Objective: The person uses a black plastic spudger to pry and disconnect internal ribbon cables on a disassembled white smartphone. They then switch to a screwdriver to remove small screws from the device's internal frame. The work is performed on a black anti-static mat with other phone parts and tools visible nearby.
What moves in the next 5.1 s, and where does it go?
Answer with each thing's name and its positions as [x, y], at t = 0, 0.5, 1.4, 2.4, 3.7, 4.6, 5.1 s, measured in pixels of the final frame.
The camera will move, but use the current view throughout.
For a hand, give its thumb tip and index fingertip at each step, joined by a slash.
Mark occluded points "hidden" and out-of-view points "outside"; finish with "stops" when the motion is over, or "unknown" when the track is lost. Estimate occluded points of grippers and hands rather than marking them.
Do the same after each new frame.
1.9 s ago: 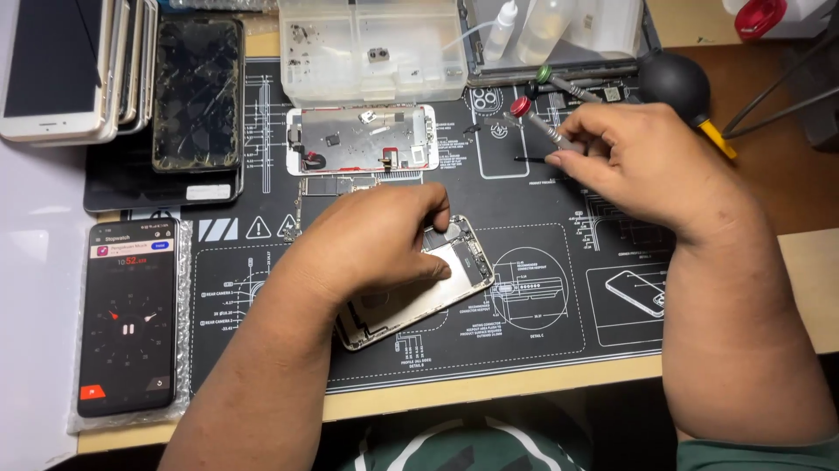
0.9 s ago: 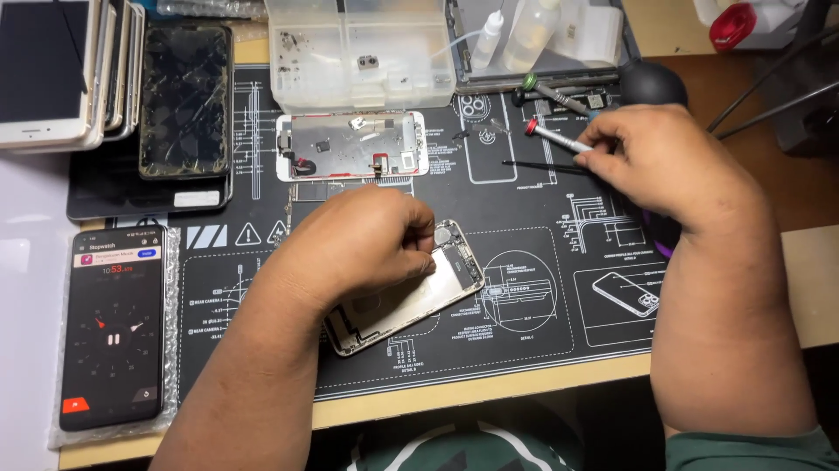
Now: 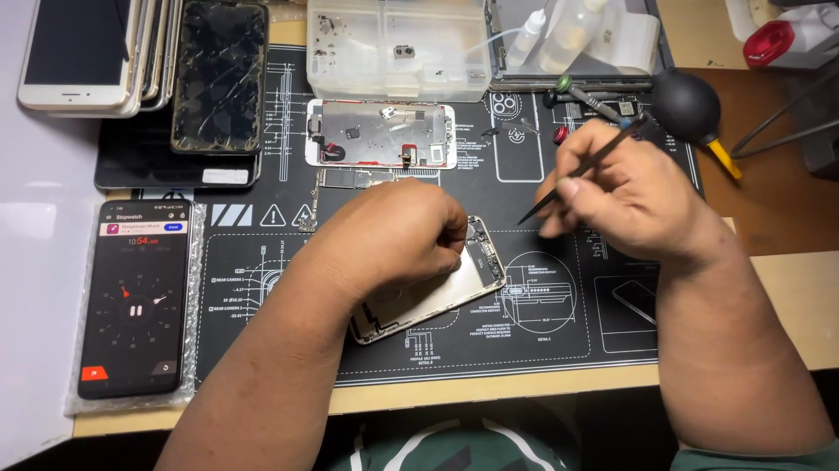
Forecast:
black tweezers: [581, 170] [531, 208] stops
left hand: [438, 258]/[443, 264] [444, 255]/[459, 259] [442, 254]/[464, 257] [448, 253]/[466, 254] [441, 256]/[461, 262] stops
right hand: [562, 183]/[565, 180] [519, 223]/[508, 220] stops

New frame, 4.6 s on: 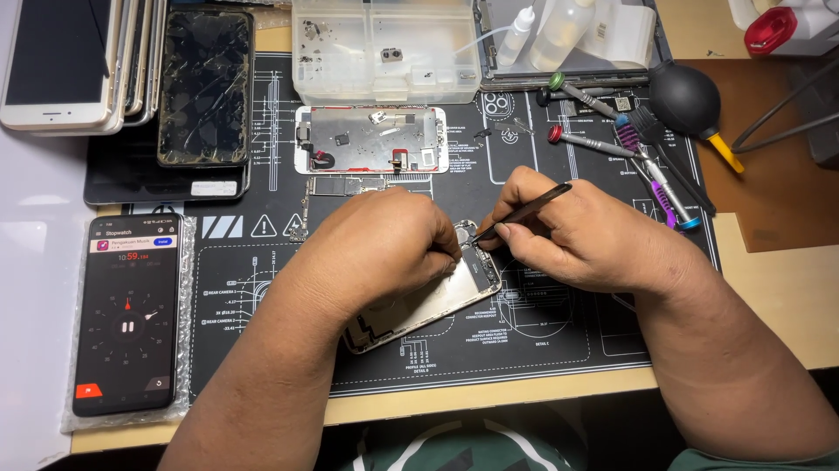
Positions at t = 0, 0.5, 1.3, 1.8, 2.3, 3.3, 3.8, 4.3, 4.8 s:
black tweezers: [522, 212] [519, 213] [519, 216] [589, 161] [566, 180] [564, 189] [575, 192] stops
open phone rear housing: [422, 290] [421, 291] [418, 288] [423, 290] [427, 290] [448, 288] [450, 270] [457, 280] [453, 277]
left hand: [430, 260]/[449, 270] [436, 261]/[452, 266] [427, 235]/[415, 227] [443, 251]/[430, 240] [449, 246]/[435, 229] [487, 258]/[491, 253] [495, 242]/[504, 241] [494, 260]/[496, 236] [430, 298]/[434, 212]
right hand: [509, 231]/[496, 228] [507, 232]/[497, 229] [507, 233]/[499, 230] [559, 180]/[551, 172] [574, 188]/[566, 179] [573, 184]/[587, 176] [637, 124]/[625, 116] [618, 129]/[607, 117] [590, 143]/[589, 139]

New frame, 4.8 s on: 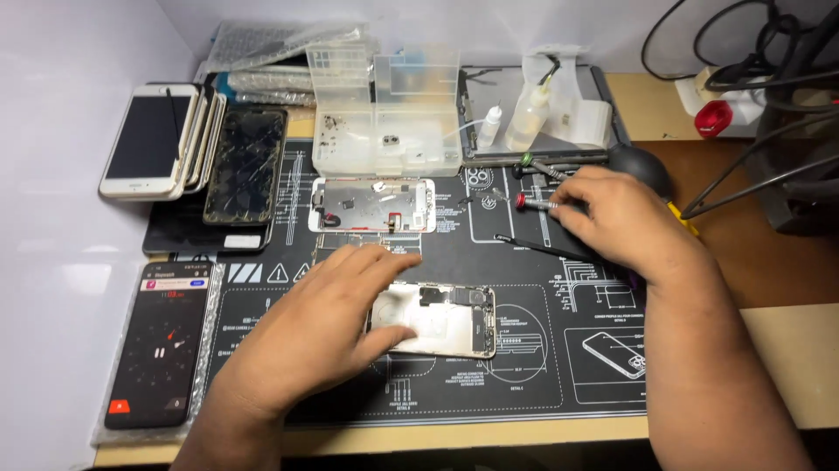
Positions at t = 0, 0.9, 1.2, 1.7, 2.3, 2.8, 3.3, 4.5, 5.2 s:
open phone rear housing: [431, 319] [424, 316] [418, 318] [414, 317] [414, 319] [413, 317] [419, 317] [427, 319] [424, 323]
left hand: [411, 337]/[416, 263] [408, 362]/[393, 270] [410, 365]/[392, 273] [408, 363]/[390, 272] [410, 365]/[376, 244] [328, 288]/[357, 275] [351, 308]/[359, 281] [364, 310]/[370, 279] [320, 276]/[337, 250]
right hand: [559, 209]/[559, 206] [542, 221]/[538, 203] [460, 303]/[427, 292] [445, 302]/[420, 291] [427, 315]/[401, 291] [435, 308]/[404, 280] [467, 284]/[439, 260] [478, 286]/[478, 285] [472, 291]/[493, 293]

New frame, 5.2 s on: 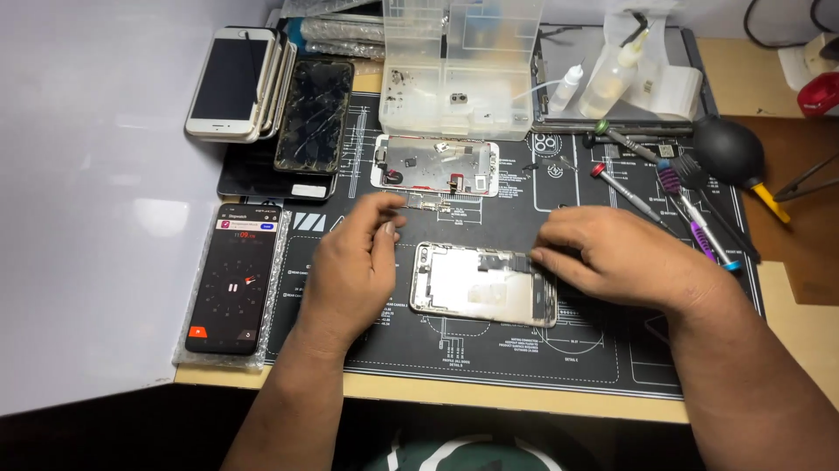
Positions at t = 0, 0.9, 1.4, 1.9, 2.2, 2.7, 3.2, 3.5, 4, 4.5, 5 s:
open phone rear housing: [484, 284] [474, 303] stops
phone logic board: [419, 204] [419, 204] [418, 208] [431, 234] [429, 230] [408, 222] [412, 211] [448, 256] [456, 263] [463, 258] [459, 265]
left hand: [385, 228]/[401, 204] [356, 212]/[356, 198] [374, 239]/[375, 211] [381, 244]/[383, 238] [383, 234]/[377, 200] [382, 242]/[369, 217] [385, 217]/[375, 211] [428, 256]/[420, 240] [430, 242]/[422, 234] [403, 226]/[399, 232] [403, 230]/[401, 235]
right hand: [533, 258]/[554, 263] [666, 159]/[642, 139] [576, 185]/[575, 152] [562, 202]/[554, 166] [547, 226]/[535, 203] [535, 232]/[524, 224] [518, 233]/[503, 217] [462, 284]/[458, 270] [473, 279]/[469, 271] [487, 282]/[480, 269] [479, 287]/[474, 279]

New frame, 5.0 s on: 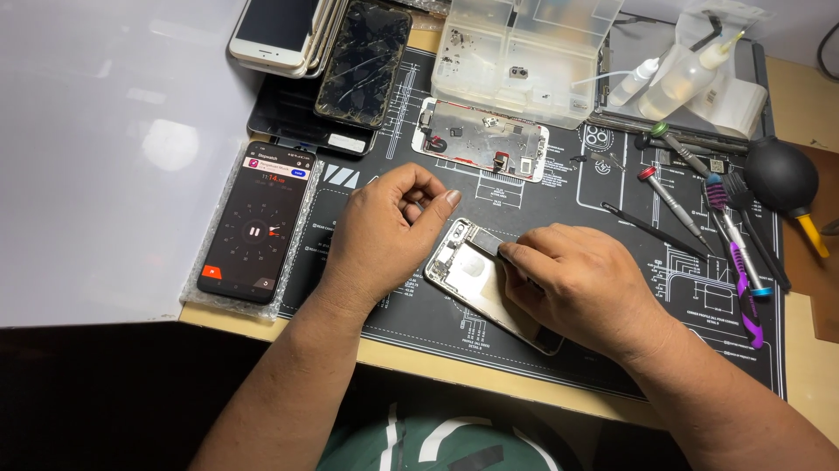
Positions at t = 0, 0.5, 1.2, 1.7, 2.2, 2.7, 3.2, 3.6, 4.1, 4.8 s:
black tweezers: [655, 232] [655, 232] [655, 232] [655, 232] [655, 232] [655, 232] [634, 217] [645, 193] [530, 232] [522, 237]
left hand: [449, 198]/[445, 204] [449, 205]/[443, 209] [449, 212]/[444, 214] [449, 240]/[451, 217] [449, 241]/[454, 217] [465, 247]/[460, 215] [471, 259]/[467, 212] [470, 256]/[463, 209] [471, 257]/[461, 210] [458, 252]/[459, 211]
right hand: [510, 271]/[510, 262] [510, 268]/[506, 262] [513, 271]/[501, 254] [511, 270]/[502, 256] [518, 273]/[503, 257] [519, 266]/[507, 246] [658, 241]/[655, 224] [649, 218]/[654, 204] [516, 239]/[510, 223] [507, 237]/[500, 231]

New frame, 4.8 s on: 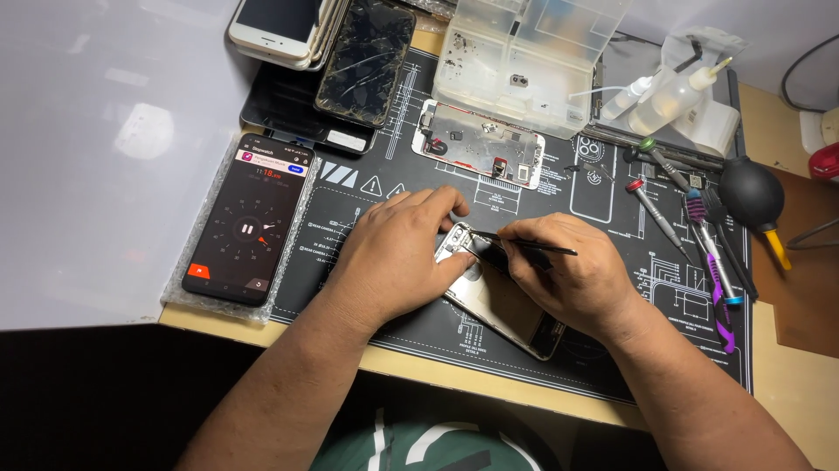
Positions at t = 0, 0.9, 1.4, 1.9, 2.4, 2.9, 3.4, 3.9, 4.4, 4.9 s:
black tweezers: [527, 243] [529, 243] [515, 251] [533, 254] [578, 240] [615, 247] [604, 269] [602, 272] [604, 271] [616, 270]
left hand: [458, 256]/[460, 214] [453, 255]/[453, 232] [455, 253]/[454, 244] [455, 253]/[458, 234] [463, 252]/[475, 221] [489, 269]/[502, 257] [487, 261]/[502, 247] [491, 264]/[503, 242] [497, 268]/[503, 246] [484, 271]/[510, 262]
right hand: [509, 242]/[503, 236] [508, 242]/[504, 235] [512, 252]/[499, 246] [510, 254]/[504, 244] [556, 244]/[547, 232] [588, 256]/[581, 258] [583, 278]/[573, 279] [583, 281]/[571, 280] [583, 280]/[571, 284] [592, 281]/[580, 279]

